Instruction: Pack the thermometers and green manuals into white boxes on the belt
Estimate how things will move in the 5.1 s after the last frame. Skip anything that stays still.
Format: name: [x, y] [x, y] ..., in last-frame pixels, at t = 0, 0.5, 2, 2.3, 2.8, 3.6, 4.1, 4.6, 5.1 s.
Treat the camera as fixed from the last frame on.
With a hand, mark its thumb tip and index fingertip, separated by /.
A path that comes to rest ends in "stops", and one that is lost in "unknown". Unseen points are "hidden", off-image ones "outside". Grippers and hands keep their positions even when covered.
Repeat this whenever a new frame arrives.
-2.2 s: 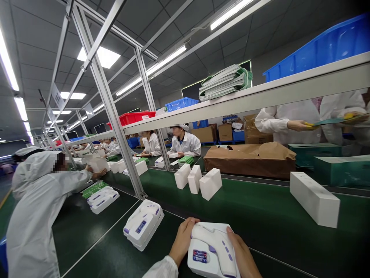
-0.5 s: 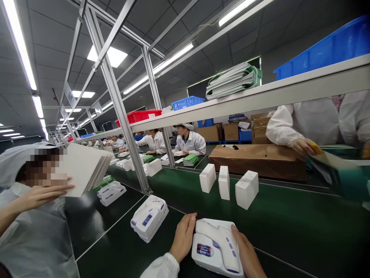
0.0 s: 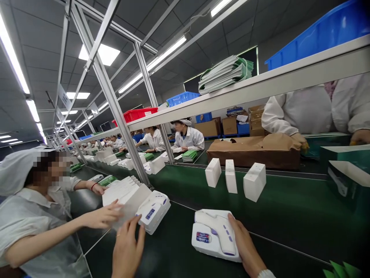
white tray with thermometer: [216, 235] [216, 234] [220, 249] [215, 270] [198, 229] hidden hidden hidden hidden
white cardboard box: hidden hidden [173, 275] [182, 269] [200, 257] [204, 245] [205, 256] [206, 248] [207, 254]
right hand: [228, 213]/[225, 220] [229, 213]/[225, 219] [228, 218]/[226, 229] [215, 228]/[217, 240] [184, 206]/[185, 198] [213, 217]/[205, 204] [212, 252]/[204, 229] [212, 258]/[205, 221] [208, 237]/[203, 224]

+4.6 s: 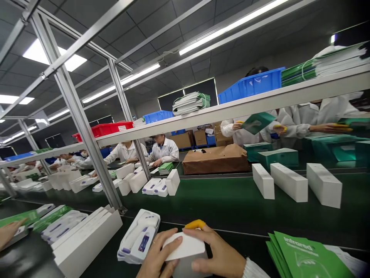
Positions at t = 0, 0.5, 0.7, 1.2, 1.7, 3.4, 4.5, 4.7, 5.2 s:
white cardboard box: [186, 256] [187, 261] [188, 259] [185, 260] [185, 266] [256, 184] [299, 179] stops
white tray with thermometer: [151, 187] [151, 187] [151, 187] [151, 187] [151, 187] [188, 182] [199, 178] [219, 177] [230, 177]
white tray with thermometer: [162, 188] [162, 188] [162, 188] [162, 188] [162, 188] [162, 188] [213, 179] [222, 187] [230, 186]
left hand: [175, 259]/[181, 237] [174, 249]/[181, 234] [173, 250]/[180, 238] [171, 262]/[179, 245] [190, 250]/[200, 240] [190, 190]/[185, 183] [206, 182]/[195, 174] [225, 183]/[213, 171] [224, 179]/[222, 180]
right hand: [191, 264]/[183, 230] [187, 244]/[183, 233] [189, 248]/[183, 235] [191, 266]/[180, 238] [191, 273]/[187, 222] [262, 188]/[267, 186] [214, 191]/[218, 186] [224, 192]/[229, 189] [231, 189]/[236, 189]

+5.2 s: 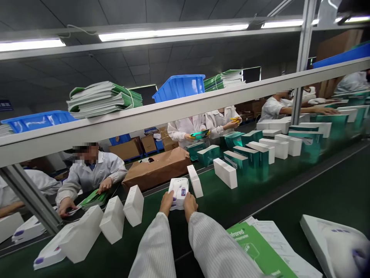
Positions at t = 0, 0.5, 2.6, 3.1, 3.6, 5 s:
white tray with thermometer: [179, 189] [184, 182] outside [353, 201] [342, 200] [347, 192]
white tray with thermometer: [179, 204] [202, 212] [353, 223] [341, 216] stops
white tray with thermometer: [338, 247] [338, 247] [362, 241] [363, 238] [363, 238] [357, 234]
right hand: [182, 201]/[187, 197] [200, 180]/[194, 181] unknown

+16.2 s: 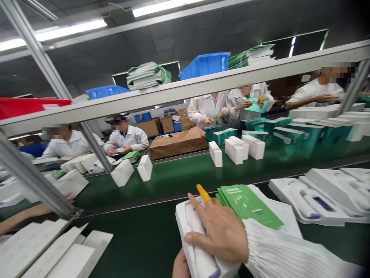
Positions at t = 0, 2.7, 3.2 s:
white tray with thermometer: [198, 239] [133, 247] hidden
white cardboard box: hidden [135, 252] [135, 263]
right hand: [184, 235]/[189, 194] [156, 220]/[147, 214] [153, 262]/[143, 247]

